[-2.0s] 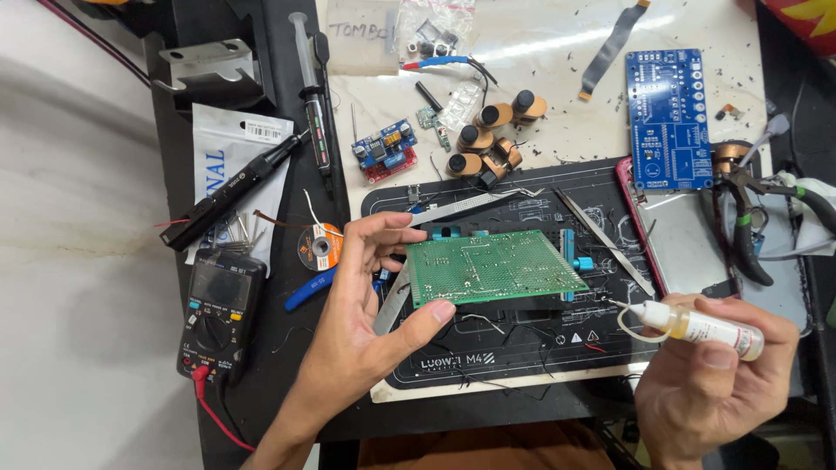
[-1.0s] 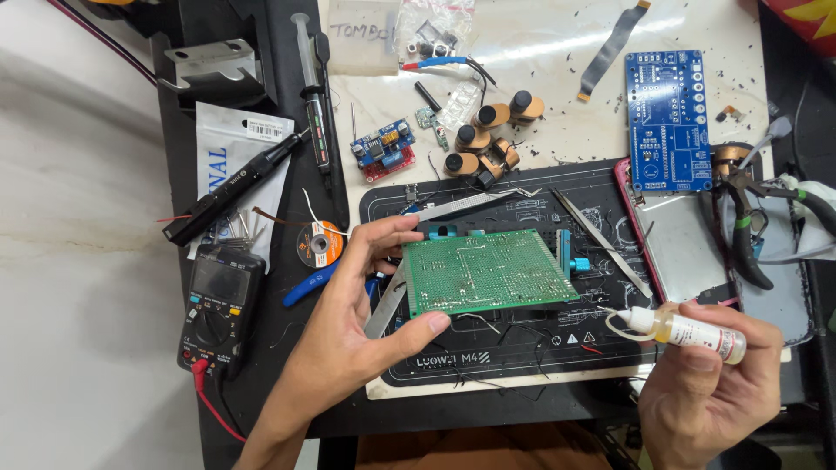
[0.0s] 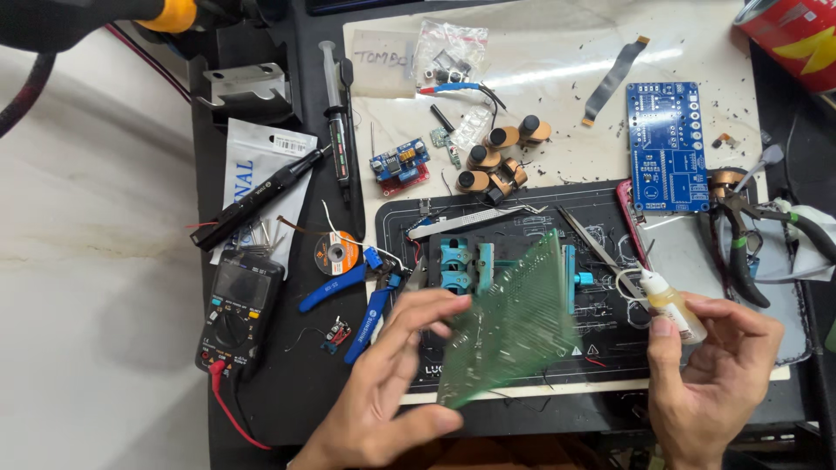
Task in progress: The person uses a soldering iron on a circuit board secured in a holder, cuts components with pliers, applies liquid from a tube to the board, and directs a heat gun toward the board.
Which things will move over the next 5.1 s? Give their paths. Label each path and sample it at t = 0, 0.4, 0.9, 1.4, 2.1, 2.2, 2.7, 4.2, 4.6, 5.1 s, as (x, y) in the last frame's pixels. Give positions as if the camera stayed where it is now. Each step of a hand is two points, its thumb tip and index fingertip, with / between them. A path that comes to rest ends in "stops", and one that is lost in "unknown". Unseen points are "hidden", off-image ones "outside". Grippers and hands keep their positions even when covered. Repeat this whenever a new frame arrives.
green perforated circuit board: (509, 320) (480, 311) (467, 283) (464, 287) (473, 297) (499, 292) (489, 278) (489, 269) stops
small needle-tip bottle: (671, 308) (667, 306) (661, 304) (661, 304) (665, 305) (673, 308) (618, 319) (536, 300) (537, 307) (538, 316)
left hand: (454, 422)/(461, 308) (396, 374)/(484, 316) (394, 324)/(488, 309) (392, 321)/(487, 302) (459, 385)/(466, 291) (486, 395)/(452, 289) (463, 345)/(454, 276) (454, 334)/(461, 280) stops
right hand: (663, 319)/(708, 308) (658, 317)/(705, 303) (654, 314)/(690, 296) (653, 314)/(689, 296) (658, 315)/(690, 294) (668, 319)/(698, 297) (614, 330)/(633, 300) (531, 301)/(540, 277) (533, 306)/(539, 284) (532, 314)/(539, 292)

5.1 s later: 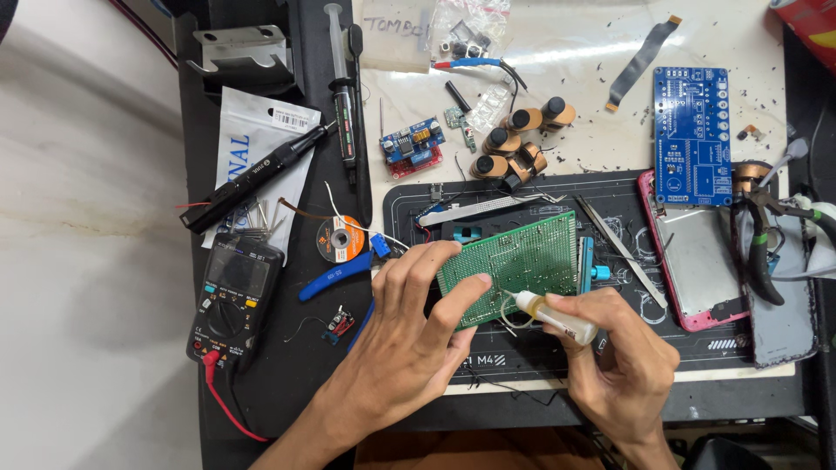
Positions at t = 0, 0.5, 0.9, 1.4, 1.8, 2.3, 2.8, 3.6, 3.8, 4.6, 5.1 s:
small needle-tip bottle: (556, 317) (555, 323) (554, 327) (554, 334) (579, 311) (577, 279) (576, 286) (575, 295) (575, 300) (576, 311) (575, 318)
right hand: (550, 316)/(558, 293) (554, 322)/(559, 299) (552, 325)/(558, 303) (554, 332)/(558, 311) (579, 309)/(582, 287) (575, 277)/(583, 256) (575, 285)/(582, 261) (574, 292)/(582, 272) (576, 296)/(582, 276) (577, 306)/(582, 286) (580, 313)/(582, 294)

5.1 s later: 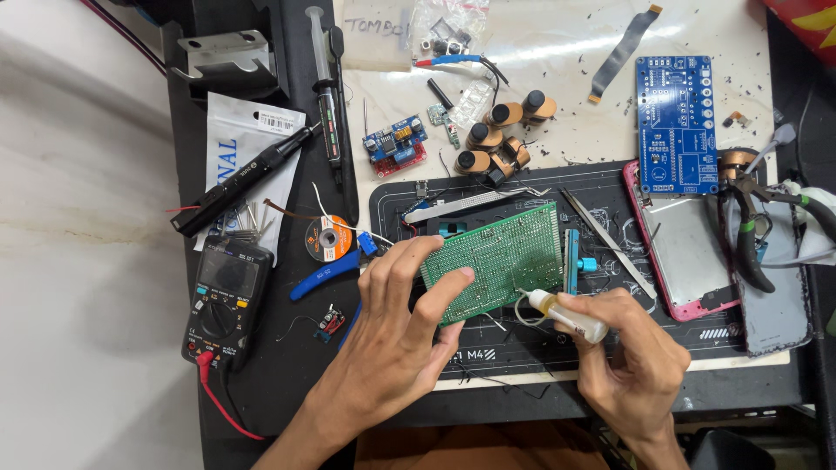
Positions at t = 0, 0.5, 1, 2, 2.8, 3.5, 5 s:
green perforated circuit board: (491, 262) (491, 261) (497, 262) (521, 259) stops
small needle-tip bottle: (567, 316) (567, 321) (689, 274) (623, 283) (623, 283) (623, 283) (634, 274)
black and orange heat gun: hidden hidden outside outside (124, 294) (378, 184) (312, 215)
left hand: (461, 330)/(466, 273) (461, 328)/(468, 273) (471, 334)/(485, 257) outside (293, 323)/(239, 197) (459, 254)/(428, 152) (400, 289)/(376, 161)
right hand: (570, 311)/(572, 291) (573, 318)/(573, 299) (668, 291)/(702, 281) (693, 286)/(706, 290) (748, 267)/(763, 251) (737, 248)/(799, 226) (631, 304)/(662, 259)

